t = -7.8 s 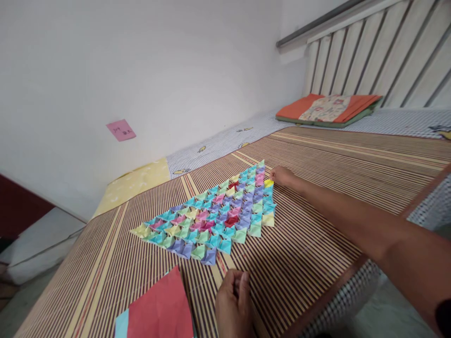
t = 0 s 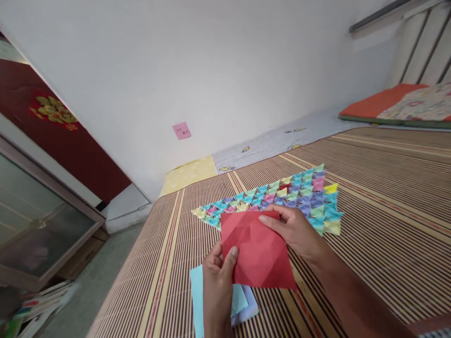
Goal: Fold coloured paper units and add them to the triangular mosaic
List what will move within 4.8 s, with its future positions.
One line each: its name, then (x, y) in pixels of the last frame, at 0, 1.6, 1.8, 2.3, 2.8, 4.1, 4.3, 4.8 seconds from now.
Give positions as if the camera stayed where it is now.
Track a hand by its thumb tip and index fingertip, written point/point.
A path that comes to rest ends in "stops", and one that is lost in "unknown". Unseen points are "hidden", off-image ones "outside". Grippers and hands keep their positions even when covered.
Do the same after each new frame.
red paper sheet: (256, 249) (233, 244) (236, 238) (238, 237) (241, 235) (269, 243) (268, 241) (243, 232)
right hand: (258, 216)/(261, 221) (264, 231)/(265, 237) (265, 236)/(265, 244) (261, 237)/(256, 229) (263, 230)/(269, 241) (268, 220)/(277, 229) (270, 216)/(273, 222) (264, 242)/(260, 247)

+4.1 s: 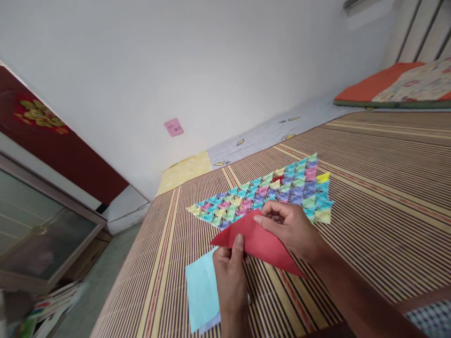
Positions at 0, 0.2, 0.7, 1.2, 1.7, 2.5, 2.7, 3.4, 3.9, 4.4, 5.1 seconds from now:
red paper sheet: (256, 239) (255, 237) (231, 230) (231, 228) (235, 232) (236, 235) (236, 236) (249, 239) (237, 235) (255, 241) (236, 235)
left hand: (245, 234)/(251, 242) (254, 238)/(254, 252) (236, 236)/(235, 239) (240, 233)/(239, 235) (245, 235)/(242, 238) (243, 233)/(238, 224) (242, 233)/(236, 225) (245, 240)/(246, 241) (242, 234)/(227, 231) (256, 239)/(254, 234) (237, 232)/(238, 235)
right hand: (254, 217)/(264, 225) (256, 212)/(260, 218) (250, 239)/(247, 243) (247, 225)/(255, 234) (249, 221)/(257, 228) (248, 225)/(254, 218) (248, 226)/(253, 222) (256, 231)/(257, 231) (247, 227)/(242, 216) (252, 226)/(246, 221) (249, 230)/(251, 227)

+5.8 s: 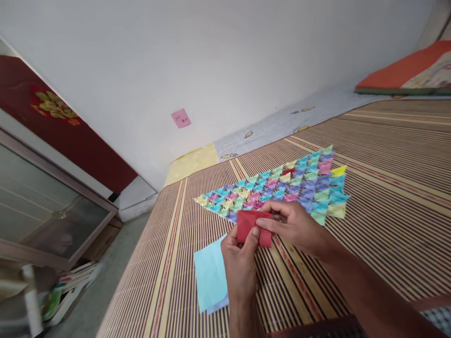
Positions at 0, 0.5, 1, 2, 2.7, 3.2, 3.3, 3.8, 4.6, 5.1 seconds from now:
red paper sheet: (254, 228) (260, 237) (259, 222) (254, 222) (252, 222) (250, 221) (250, 221) (251, 222) (248, 224) (244, 220)
left hand: (259, 225)/(260, 220) (261, 227)/(261, 231) (268, 230)/(259, 220) (260, 225)/(257, 217) (258, 224)/(254, 218) (257, 224)/(252, 217) (256, 225)/(252, 217) (260, 225)/(257, 217) (258, 224)/(254, 217) (256, 226)/(248, 219)
right hand: (256, 221)/(263, 225) (257, 224)/(261, 229) (261, 212)/(264, 219) (273, 211)/(261, 211) (275, 213)/(263, 215) (274, 217)/(258, 214) (274, 217)/(259, 215) (271, 216)/(261, 214) (265, 220)/(258, 224) (265, 223)/(256, 232)

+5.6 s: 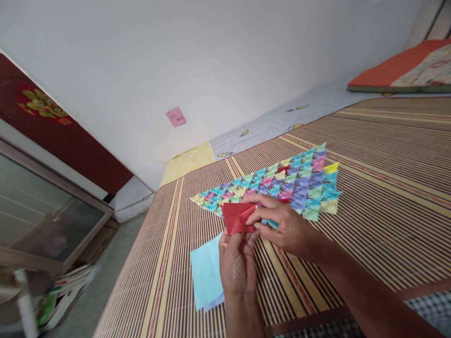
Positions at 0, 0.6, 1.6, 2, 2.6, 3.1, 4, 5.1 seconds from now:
red paper sheet: (238, 218) (242, 220) (253, 219) (261, 223) (255, 222) (252, 223) (249, 224) (245, 217)
left hand: (246, 227)/(240, 227) (246, 220)/(247, 218) (259, 225)/(252, 221) (260, 227)/(256, 226) (258, 228)/(252, 226) (255, 230)/(250, 215) (248, 223)/(245, 224) (238, 220)/(241, 228)
right hand: (258, 222)/(250, 229) (255, 213)/(264, 216) (248, 214)/(256, 225) (268, 191)/(266, 202) (252, 216)/(256, 225) (250, 222)/(257, 224) (249, 227)/(252, 230) (246, 228)/(261, 233)

